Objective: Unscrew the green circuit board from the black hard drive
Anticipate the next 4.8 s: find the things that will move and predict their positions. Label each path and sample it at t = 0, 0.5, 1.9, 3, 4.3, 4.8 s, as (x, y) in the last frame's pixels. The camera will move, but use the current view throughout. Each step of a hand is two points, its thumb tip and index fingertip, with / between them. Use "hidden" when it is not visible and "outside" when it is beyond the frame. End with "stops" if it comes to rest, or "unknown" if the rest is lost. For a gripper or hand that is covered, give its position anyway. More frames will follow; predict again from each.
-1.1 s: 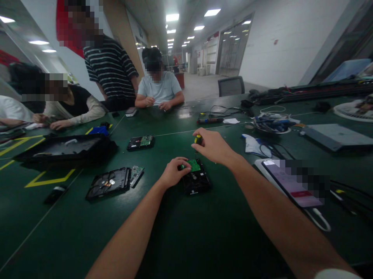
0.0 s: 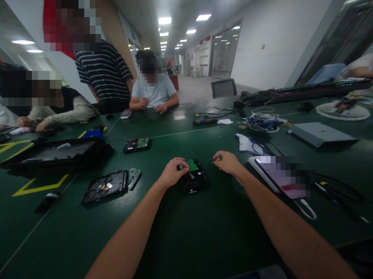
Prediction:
yellow and black screwdriver: (221, 160) (221, 160) (221, 173) (213, 169) stops
black hard drive with green circuit board: (194, 176) (194, 175) (199, 185) stops
left hand: (187, 169)/(189, 168) (188, 168)/(190, 168) (194, 177)/(195, 176) stops
right hand: (216, 162)/(214, 159) (214, 160)/(214, 161) (201, 164)/(201, 164) (200, 165)/(198, 167) stops

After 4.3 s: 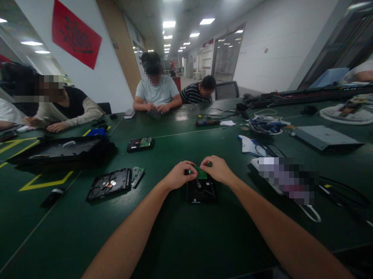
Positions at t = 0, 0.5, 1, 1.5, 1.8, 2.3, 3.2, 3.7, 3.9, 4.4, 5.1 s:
yellow and black screwdriver: (216, 170) (217, 171) (217, 170) (217, 171) (220, 176) (220, 176) (219, 176) (224, 176) (226, 176) (225, 178) (219, 166)
right hand: (202, 166)/(201, 167) (202, 166)/(201, 168) (202, 167)/(201, 168) (202, 168)/(202, 168) (201, 168)/(202, 166) (201, 168)/(201, 167) (200, 167)/(201, 167) (205, 164)/(208, 167) (207, 173)/(213, 175) (205, 172)/(209, 175) (213, 153)/(209, 149)

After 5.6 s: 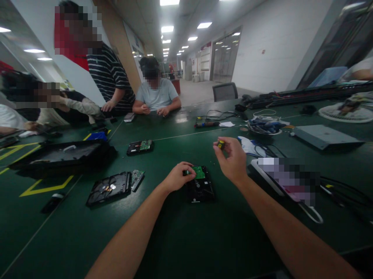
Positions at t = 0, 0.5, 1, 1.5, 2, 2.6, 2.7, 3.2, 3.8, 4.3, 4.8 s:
yellow and black screwdriver: (221, 149) (209, 153) (206, 153) (206, 154) (206, 154) (204, 155) (204, 155) (203, 155) (204, 156) stops
right hand: (215, 147)/(217, 140) (210, 155)/(209, 139) (204, 156)/(208, 139) (204, 157)/(207, 141) (203, 158)/(205, 141) (203, 159)/(203, 142) (203, 159)/(203, 142) (203, 159)/(201, 143) (202, 159)/(202, 142) (204, 158)/(205, 140) (205, 157)/(206, 140)

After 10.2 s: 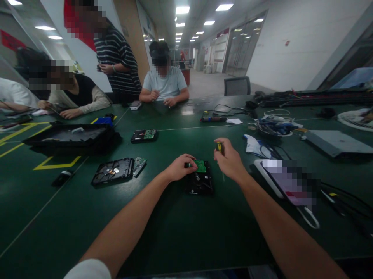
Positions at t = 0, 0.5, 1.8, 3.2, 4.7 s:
yellow and black screwdriver: (221, 156) (228, 180) (228, 179) (226, 144) (210, 147)
right hand: (215, 153)/(214, 144) (212, 174)/(210, 173) (210, 175)/(212, 180) (220, 147)/(223, 132) (207, 151)/(213, 133)

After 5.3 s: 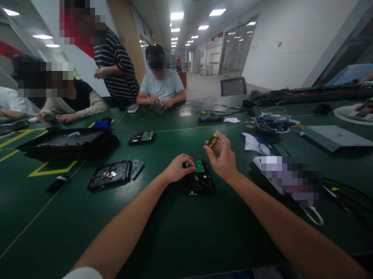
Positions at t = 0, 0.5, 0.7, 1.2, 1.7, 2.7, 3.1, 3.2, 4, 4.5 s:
right hand: (206, 148)/(214, 131) (206, 148)/(214, 130) (205, 150)/(212, 132) (203, 152)/(209, 134) stops

